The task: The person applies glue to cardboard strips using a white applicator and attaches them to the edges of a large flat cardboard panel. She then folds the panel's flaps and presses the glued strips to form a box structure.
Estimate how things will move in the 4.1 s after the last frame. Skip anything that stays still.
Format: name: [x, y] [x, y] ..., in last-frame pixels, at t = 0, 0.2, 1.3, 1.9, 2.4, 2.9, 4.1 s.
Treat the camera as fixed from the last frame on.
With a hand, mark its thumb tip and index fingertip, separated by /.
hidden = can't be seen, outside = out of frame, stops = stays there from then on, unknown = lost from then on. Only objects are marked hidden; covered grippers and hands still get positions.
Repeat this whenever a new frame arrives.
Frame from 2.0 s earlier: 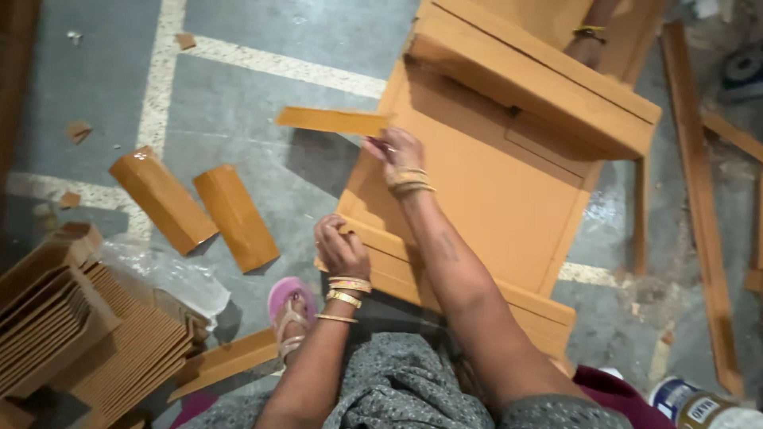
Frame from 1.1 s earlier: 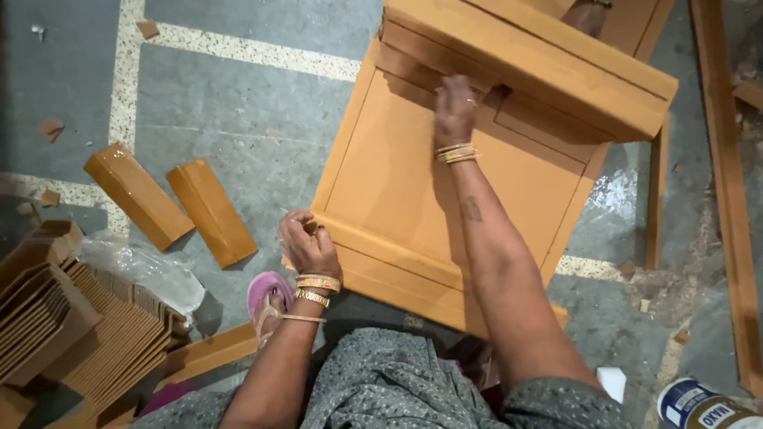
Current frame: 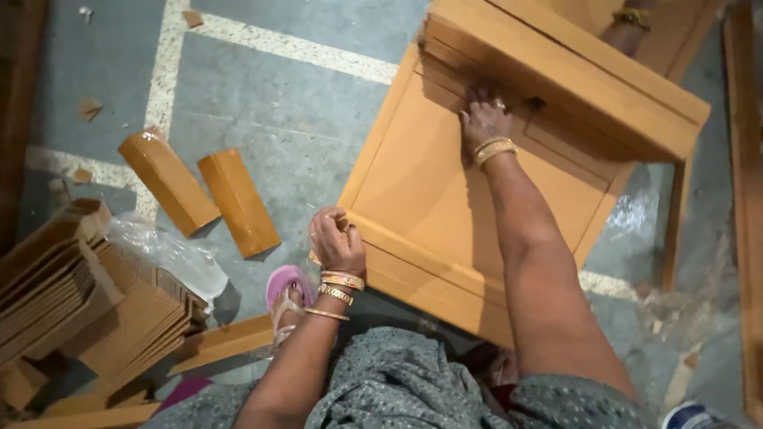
glued cardboard angle strip: [238, 203] [238, 203] [238, 203] [238, 203] [226, 180] [341, 174] [535, 295]
left hand: [350, 229]/[340, 216] [350, 229]/[340, 215] [373, 206]/[353, 186] [370, 195]/[356, 181] [374, 202]/[357, 190] [369, 218]/[363, 203] [490, 304]/[463, 294]
right hand: [459, 113]/[471, 90] [458, 111]/[467, 99] [291, 157]/[288, 152] [302, 196]/[302, 211] [293, 188]/[290, 190] [415, 151]/[410, 150] [548, 344]/[532, 320]

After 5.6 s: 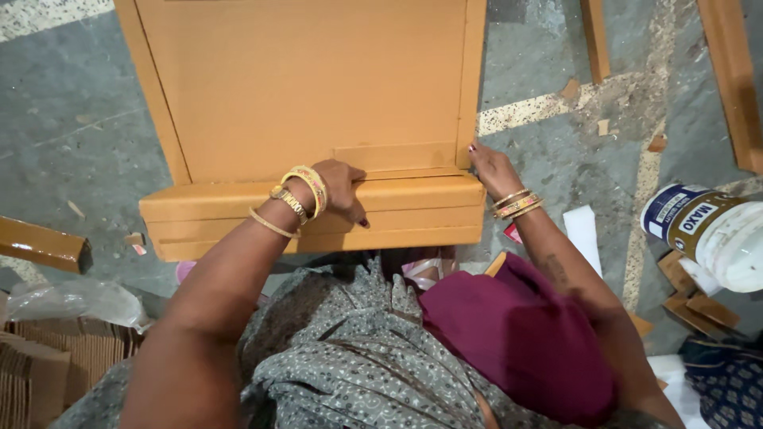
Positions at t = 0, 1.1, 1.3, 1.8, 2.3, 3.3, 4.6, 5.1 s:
glued cardboard angle strip: [395, 160] [423, 161] stops
glued cardboard angle strip: [32, 243] [32, 243] [32, 243] [15, 209] [15, 119] [256, 163] [273, 159] [263, 164]
left hand: [361, 227]/[354, 186] [112, 208]/[122, 211] [143, 209]/[149, 201] [98, 222]/[105, 212] [29, 187]/[16, 170] [243, 190]/[223, 161] [225, 162]/[227, 154] [240, 230]/[226, 173]
right hand: [473, 149]/[468, 141] [367, 153]/[363, 124] [297, 161]/[286, 134] [310, 170]/[301, 145] [364, 98]/[357, 74] [350, 204]/[342, 163] [339, 177]/[327, 170] [322, 221]/[318, 170]

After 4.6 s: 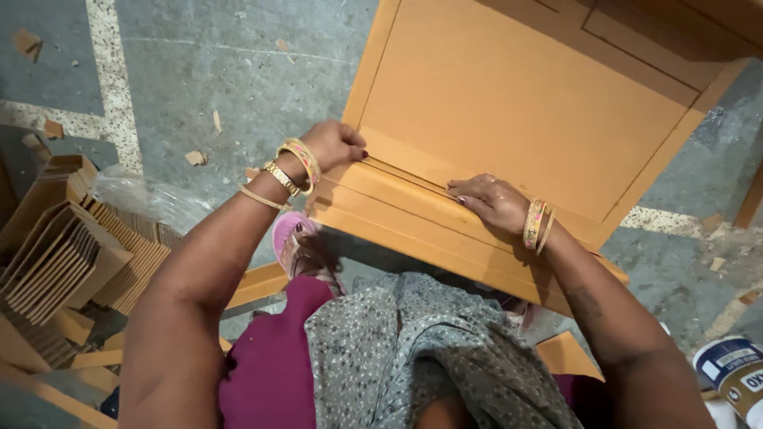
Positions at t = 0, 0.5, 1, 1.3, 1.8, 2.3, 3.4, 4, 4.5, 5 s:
glued cardboard angle strip: [415, 166] [411, 168] [413, 169] [431, 160] stops
left hand: [363, 152]/[362, 145] [371, 222]/[364, 164] [385, 236]/[384, 185] [407, 238]/[420, 187] [407, 231]/[422, 168] [419, 231]/[433, 169] [434, 222]/[421, 161] [563, 79]/[576, 12] [600, 87]/[606, 7] [593, 88]/[593, 16]
right hand: [464, 201]/[452, 191] [439, 238]/[442, 188] [437, 237]/[442, 187] [416, 227]/[423, 178] [525, 256]/[531, 208] [542, 261]/[546, 210] [483, 232]/[503, 200] [678, 51]/[712, 44] [686, 22]/[702, 18] [613, 48]/[623, 43]

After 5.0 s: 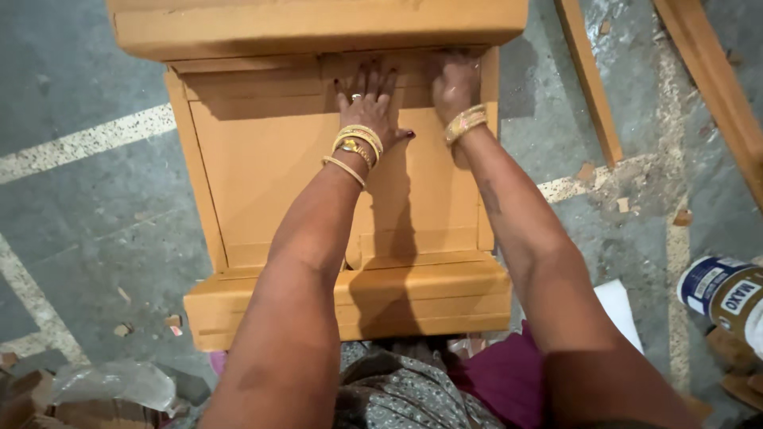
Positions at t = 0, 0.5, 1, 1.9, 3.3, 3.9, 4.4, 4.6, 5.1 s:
left hand: [415, 138]/[387, 78] [408, 146]/[386, 78] [347, 129]/[301, 71] [277, 46]/[257, 54] [235, 55]/[217, 67] [244, 63]/[238, 62] [292, 291]/[275, 269] [321, 317]/[292, 291] [300, 331]/[289, 270]
right hand: [442, 81]/[449, 74] [451, 71]/[444, 62] [452, 83]/[461, 66] [457, 72]/[469, 62] [476, 57]/[467, 47] [499, 76]/[491, 59] [460, 306]/[458, 270] [416, 320]/[416, 275] [446, 321]/[442, 270]

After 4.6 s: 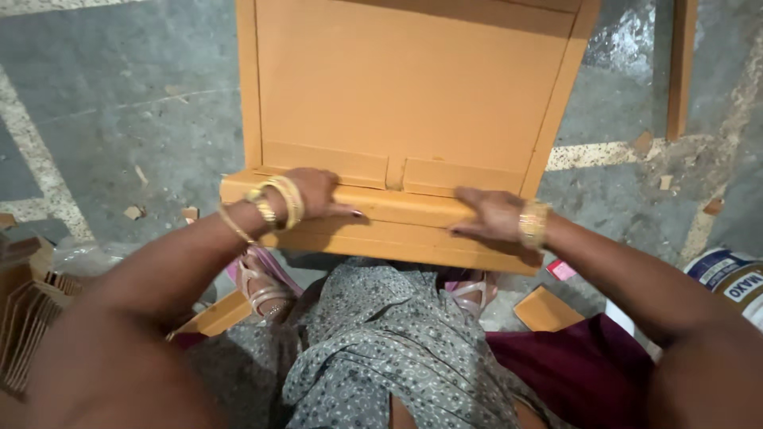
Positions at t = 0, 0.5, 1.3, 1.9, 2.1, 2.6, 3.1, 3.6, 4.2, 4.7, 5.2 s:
left hand: [361, 217]/[327, 196] [340, 228]/[324, 176] [294, 227]/[277, 171] [367, 237]/[368, 183] [381, 239]/[387, 187] [367, 233]/[371, 177] [345, 165]/[334, 158] [454, 181]/[417, 181] [455, 194]/[423, 189] [237, 142]/[237, 133] [268, 167]/[246, 162]
right hand: [452, 231]/[453, 191] [480, 235]/[477, 190] [503, 223]/[511, 194] [455, 228]/[454, 188] [431, 225]/[425, 190] [445, 225]/[441, 184] [554, 166]/[541, 155] [541, 167]/[531, 152] [523, 183]/[518, 171] [433, 226]/[428, 199] [347, 192]/[342, 182]

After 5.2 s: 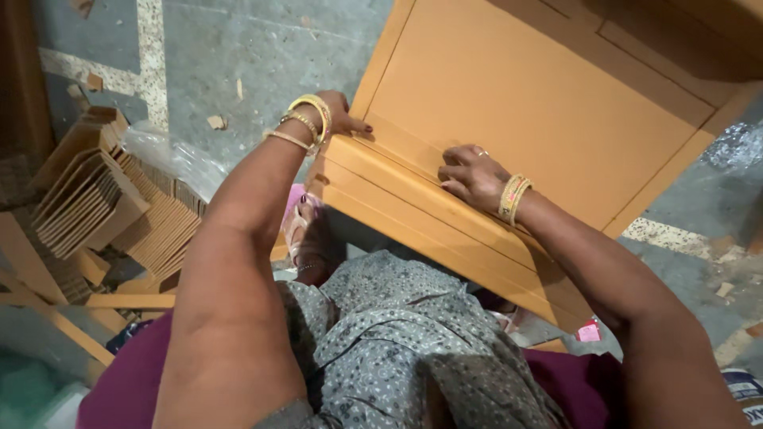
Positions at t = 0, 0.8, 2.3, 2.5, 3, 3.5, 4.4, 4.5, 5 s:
large cardboard panel with raised flaps: [525, 110] [525, 110] [556, 94] [531, 82] [544, 73] [496, 65] [542, 52] [544, 45] [518, 24]
left hand: [366, 133]/[341, 119] [369, 125]/[353, 107] [422, 173]/[403, 131] [361, 101]/[333, 116] [310, 105]/[337, 112] [320, 112]/[337, 106] [395, 127]/[392, 135] [394, 129]/[389, 136] [433, 142]/[434, 150]
right hand: [446, 188]/[443, 176] [456, 185]/[446, 175] [556, 248]/[567, 205] [612, 242]/[621, 228] [691, 266]/[719, 261] [627, 240]/[598, 222] [606, 233]/[591, 210] [604, 237]/[588, 214] [545, 182]/[548, 168]

